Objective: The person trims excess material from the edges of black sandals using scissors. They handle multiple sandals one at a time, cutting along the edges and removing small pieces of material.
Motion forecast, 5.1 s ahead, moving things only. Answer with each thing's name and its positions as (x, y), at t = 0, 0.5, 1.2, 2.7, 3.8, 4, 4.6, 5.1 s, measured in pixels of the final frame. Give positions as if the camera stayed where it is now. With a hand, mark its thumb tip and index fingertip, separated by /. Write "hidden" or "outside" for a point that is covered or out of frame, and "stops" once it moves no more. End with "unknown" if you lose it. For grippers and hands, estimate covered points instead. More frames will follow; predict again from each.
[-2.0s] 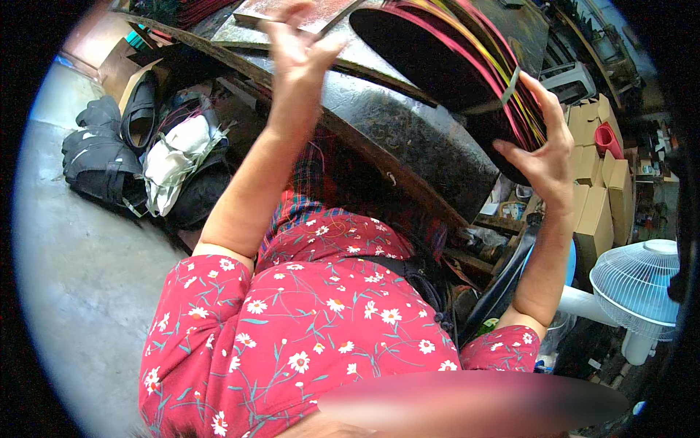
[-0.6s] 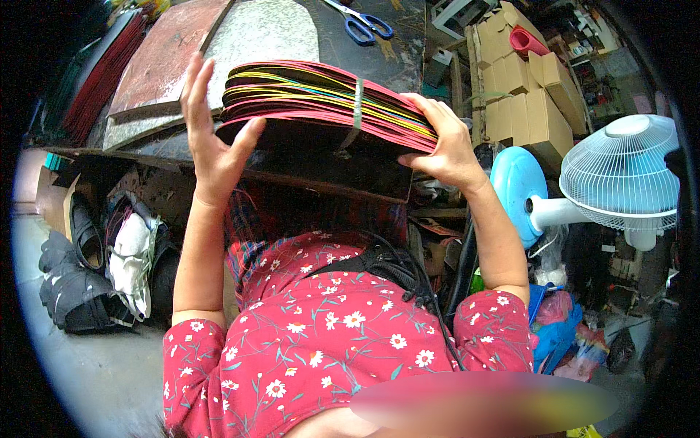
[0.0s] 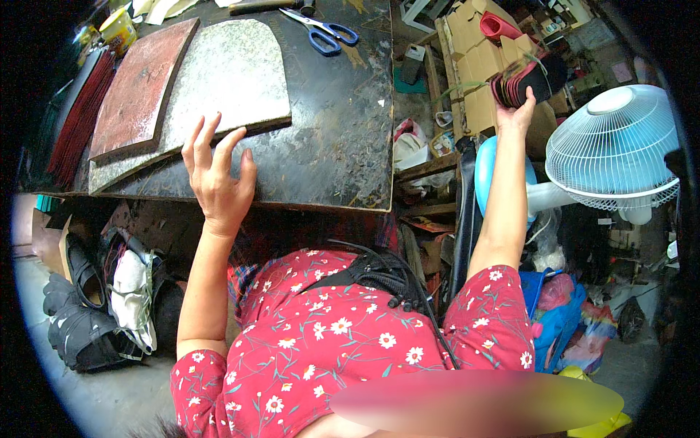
tied bundle of red and yellow edged soles: (527, 81) (530, 99) (542, 97) hidden hidden hidden hidden (531, 109)
green tying strip: hidden hidden hidden (122, 279) (160, 324) (174, 360) (150, 229) (197, 169)
left hand: (241, 151)/(242, 130) (239, 155)/(242, 139) (240, 154)/(242, 142) (146, 282)/(143, 282) (84, 401)/(83, 397) unknown
right hand: (528, 86)/(520, 79) (547, 97)/(540, 113) (516, 76)/(519, 77) unknown

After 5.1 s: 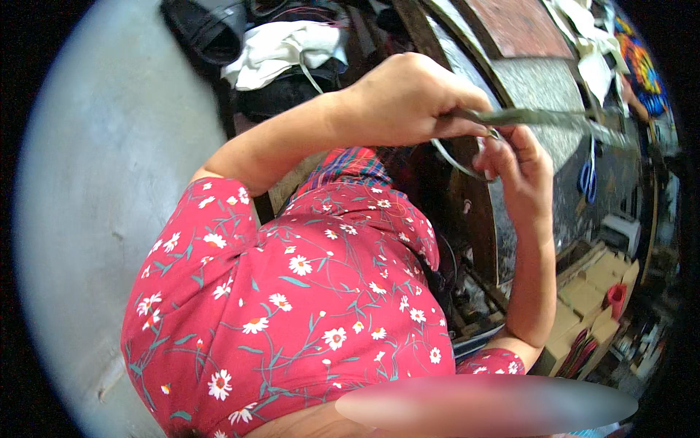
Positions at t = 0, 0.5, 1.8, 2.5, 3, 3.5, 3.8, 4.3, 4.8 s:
green tying strip: (514, 118) (565, 203) (546, 148) (502, 150) (501, 140) stops
left hand: (474, 133)/(480, 116) (214, 34)/(195, 33) (464, 83)/(461, 74) outside outside outside outside outside outside
right hand: (489, 138)/(481, 125) (605, 192)/(594, 188) (581, 225)/(581, 222) (565, 227)/(567, 221) (565, 228)/(568, 223) (593, 220)/(608, 206) (554, 32)/(546, 15) outside outside

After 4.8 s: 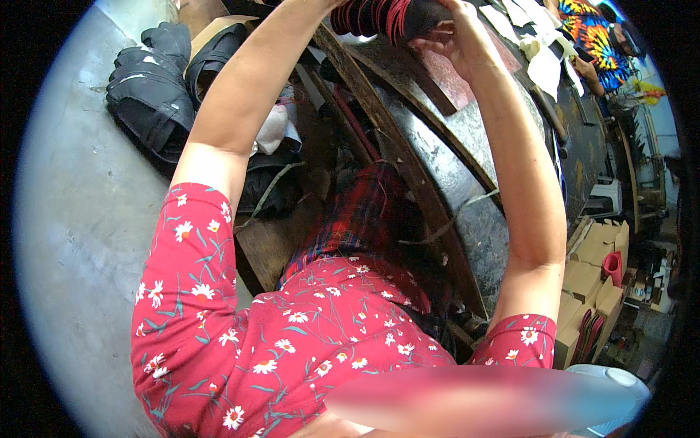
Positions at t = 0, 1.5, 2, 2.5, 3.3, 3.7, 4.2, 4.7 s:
stack of black soles with red edges: (392, 18) (525, 206) (528, 209) (571, 205) (538, 204) (533, 211) stops
green tying strip: (457, 215) (457, 215) (457, 215) (463, 180) (478, 178) (458, 155) (572, 189) (532, 174)
left hand: outside (490, 191)/(551, 165) (497, 191)/(568, 162) (457, 175)/(450, 162) (455, 174)/(463, 163) (430, 146)/(427, 135) (550, 187)/(547, 166) (554, 161)/(542, 160)
right hand: outside/(442, 2) (509, 236)/(557, 182) (510, 240)/(551, 179) (575, 223)/(576, 199) (542, 208)/(542, 180) (538, 208)/(545, 198) (569, 173)/(572, 168) (567, 187)/(568, 166)

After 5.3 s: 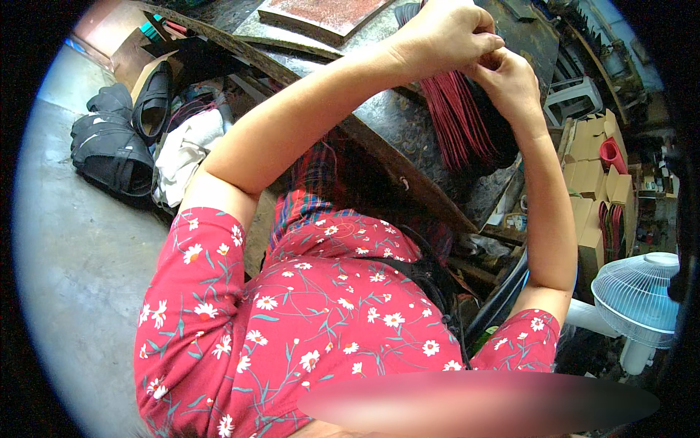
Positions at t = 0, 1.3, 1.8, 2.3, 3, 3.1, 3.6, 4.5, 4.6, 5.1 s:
green tying strip: (487, 55) (458, 47) (457, 52) (462, 54) (461, 60) (463, 60) (454, 63) (437, 39) (434, 38) (429, 54)
left hand: (494, 40)/(483, 40) (454, 50)/(445, 43) (458, 50)/(446, 47) (459, 55)/(450, 51) (435, 66)/(436, 60) (429, 66)/(432, 61) (428, 66)/(421, 60) (437, 54)/(441, 57) (436, 54)/(439, 57) (432, 56)/(427, 49)
right hand: (456, 60)/(471, 60) (464, 58)/(456, 35) (460, 62)/(466, 49) (470, 57)/(467, 47) (490, 65)/(489, 59) (492, 63)/(491, 57) (500, 73)/(496, 66) (453, 58)/(446, 7) (446, 60)/(438, 11) (441, 55)/(437, 45)

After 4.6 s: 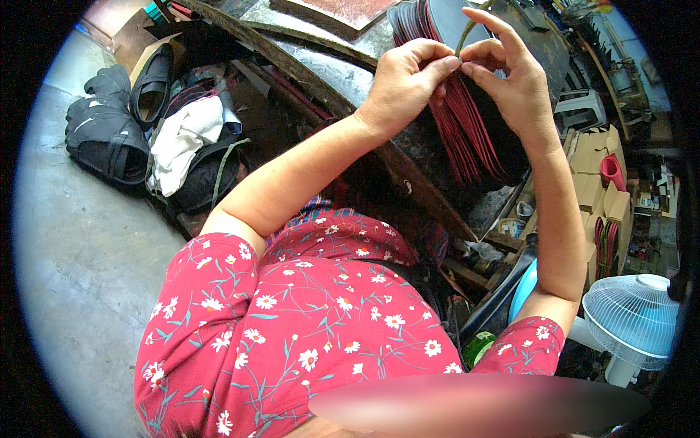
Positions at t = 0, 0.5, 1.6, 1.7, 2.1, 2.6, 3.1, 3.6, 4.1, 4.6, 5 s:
stack of black soles with red edges: (465, 115) (465, 115) (465, 115) (465, 115) (465, 115) (476, 67) (466, 58) outside outside outside outside
green tying strip: (460, 46) (453, 61) (464, 69) (459, 71) (454, 73) (476, 58) (457, 54) outside outside hidden hidden
left hand: (455, 60)/(458, 63) (452, 62)/(446, 54) (445, 71)/(444, 71) (440, 74)/(437, 72) (435, 93)/(415, 77) (497, 133)/(447, 58) (469, 131)/(429, 84) outside outside outside (418, 37)/outside
right hand: (465, 68)/(463, 17) (462, 62)/(458, 52) (482, 64)/(487, 62) (485, 64)/(490, 62) (521, 84)/(509, 79) (504, 129)/(515, 79) (500, 104)/(509, 57) (444, 60)/(438, 16) (505, 158)/(521, 129) (502, 172)/(513, 148) (490, 166)/(496, 149)

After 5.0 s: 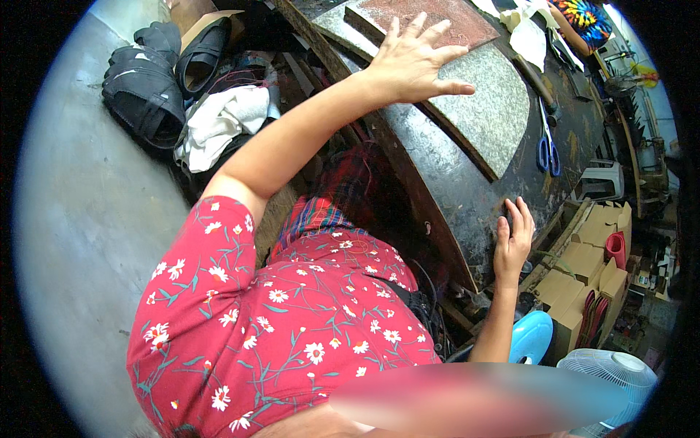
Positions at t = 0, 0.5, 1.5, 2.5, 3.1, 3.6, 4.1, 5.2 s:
speckled gray stone slab: (481, 109) (458, 87) (431, 81) (451, 104) (457, 119) stops
left hand: (461, 82)/(461, 39) (405, 36)/(421, 17) (508, 144)/(511, 120) (491, 173)/(502, 152) (454, 199)/(466, 183) (455, 185)/(468, 178) (446, 163)/(458, 156) (400, 209)/(421, 200)
right hand: (500, 217)/(509, 202) (497, 212)/(504, 198) (486, 229)/(503, 211) (491, 231)/(510, 213) (493, 246)/(508, 230) (511, 254)/(523, 245) (398, 314)/(401, 313) (526, 295)/(536, 283)

